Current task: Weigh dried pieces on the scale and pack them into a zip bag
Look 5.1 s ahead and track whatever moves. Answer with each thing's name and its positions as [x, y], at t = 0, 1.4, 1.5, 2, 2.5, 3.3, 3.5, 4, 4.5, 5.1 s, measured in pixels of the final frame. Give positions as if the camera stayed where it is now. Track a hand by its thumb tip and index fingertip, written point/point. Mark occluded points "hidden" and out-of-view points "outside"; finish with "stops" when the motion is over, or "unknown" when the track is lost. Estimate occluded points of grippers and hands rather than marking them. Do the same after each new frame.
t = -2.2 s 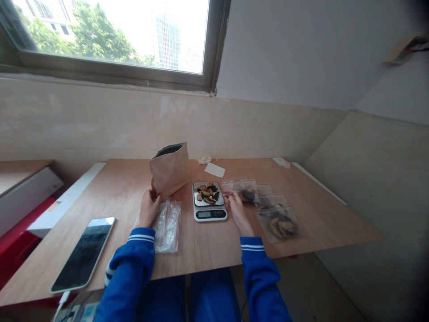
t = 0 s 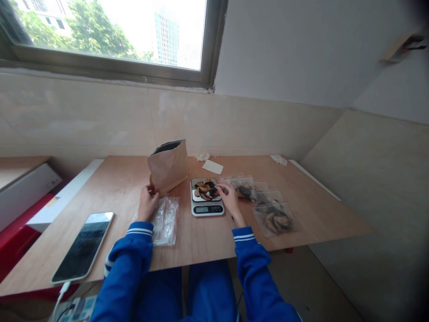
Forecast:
clear zip bag: [165, 220] [158, 218] [158, 218] [183, 206] [179, 197] [186, 201] [185, 200] [182, 202] [180, 203] [183, 203]
bunch of brown dried pieces: [206, 190] [206, 190] [206, 190] [206, 190] [203, 188] [199, 186] [188, 194] [180, 200] stops
bunch of brown dried pieces: hidden hidden hidden hidden hidden hidden hidden [196, 191] [198, 189] [201, 174]
left hand: [159, 192]/[154, 187] [164, 219]/[160, 223] [163, 219]/[160, 224] [185, 211]/[181, 219] [175, 193]/[173, 202] [182, 198]/[181, 207] [183, 199]/[182, 207] [174, 200]/[176, 209] [172, 200]/[174, 210] [177, 201]/[178, 210]
right hand: [219, 187]/[217, 186] [237, 216]/[238, 223] [238, 216]/[239, 223] [184, 204]/[184, 211] [204, 192]/[207, 187] [198, 186]/[199, 187] [185, 190]/[192, 190] [197, 179]/[193, 175] [196, 189]/[194, 188] [201, 172]/[198, 170]

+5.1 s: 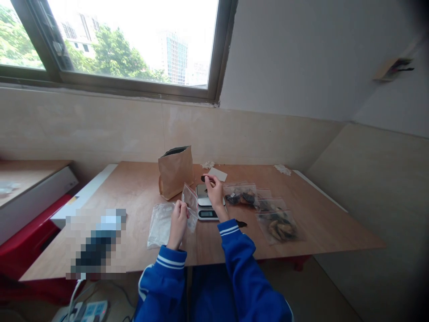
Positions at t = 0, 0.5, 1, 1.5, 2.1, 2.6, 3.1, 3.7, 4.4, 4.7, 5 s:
clear zip bag: [190, 206] [189, 210] [192, 206] [191, 205] [190, 207] [190, 205] [189, 198] [199, 217] [195, 212] stops
bunch of brown dried pieces: [187, 205] [188, 206] [192, 205] [190, 204] [189, 202] [190, 203] [190, 199] [199, 220] [196, 217] stops
bunch of brown dried pieces: [206, 179] [187, 192] hidden hidden hidden hidden hidden hidden hidden hidden hidden
bunch of brown dried pieces: hidden [214, 191] [214, 191] [215, 191] [194, 191] hidden hidden hidden hidden hidden hidden
left hand: [185, 202]/[185, 211] [185, 202]/[185, 210] [187, 202]/[187, 212] [186, 202]/[185, 210] [186, 202]/[187, 211] [184, 203]/[185, 212] [193, 204]/[195, 211] [184, 203]/[187, 205] [175, 201]/[177, 200] [178, 202]/[178, 202] [177, 203]/[177, 204]
right hand: [207, 177]/[204, 176] [189, 189]/[187, 189] [202, 181]/[199, 183] [214, 190]/[213, 189] [188, 186]/[187, 190] [195, 189]/[194, 199] [199, 204]/[194, 198] [217, 203]/[207, 205] [217, 201]/[211, 203] [219, 201]/[216, 202] [221, 202]/[218, 202]

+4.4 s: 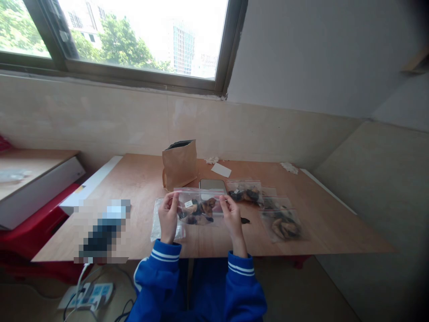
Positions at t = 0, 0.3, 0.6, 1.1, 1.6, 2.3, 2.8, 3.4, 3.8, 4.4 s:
left hand: [178, 195]/[180, 194] [181, 195]/[182, 196] [181, 196]/[181, 198] [187, 199]/[186, 198] [186, 199]/[185, 199] [189, 198]/[189, 198] [191, 199]/[191, 198] [194, 201]/[193, 200] [198, 204]/[198, 204] [201, 206]/[202, 205]
right hand: [221, 197]/[215, 198] [223, 197]/[220, 197] [225, 197]/[222, 198] [225, 197]/[223, 198] [224, 198]/[223, 200] [218, 199]/[215, 200] [219, 197]/[217, 200] [215, 199]/[213, 202] [209, 204]/[208, 205] [205, 205]/[203, 207]

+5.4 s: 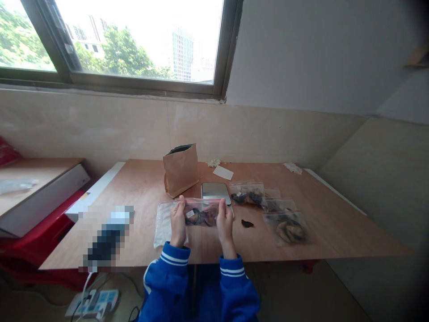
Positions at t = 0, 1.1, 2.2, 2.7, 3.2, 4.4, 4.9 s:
brown paper pouch: [181, 170] [183, 172] [187, 191] [186, 193] [182, 188] [182, 182] [188, 193]
clear zip bag: [201, 213] [252, 205] stops
bunch of brown dried pieces: [201, 217] [252, 207] stops
left hand: [184, 196]/[196, 204] [174, 191]/[172, 184] [170, 193]/[172, 186] [166, 192]/[169, 186] [168, 192]/[170, 186] [166, 195]/[169, 186] [171, 192]/[171, 188]
right hand: [222, 200]/[210, 206] [244, 223]/[240, 219] [184, 198]/[178, 196] [180, 195]/[178, 192] [187, 194]/[180, 192] [200, 183]/[188, 182] unknown

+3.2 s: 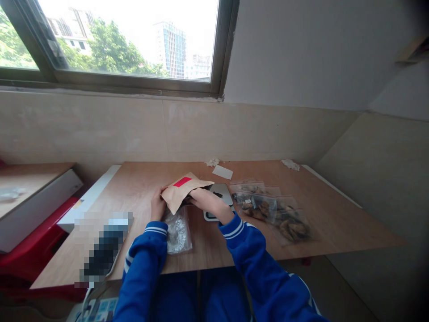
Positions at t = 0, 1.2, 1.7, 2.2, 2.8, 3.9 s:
few brown dried pieces: hidden hidden hidden hidden [193, 199] [216, 196]
right hand: [188, 198]/[181, 196] [202, 186]/[189, 186] unknown

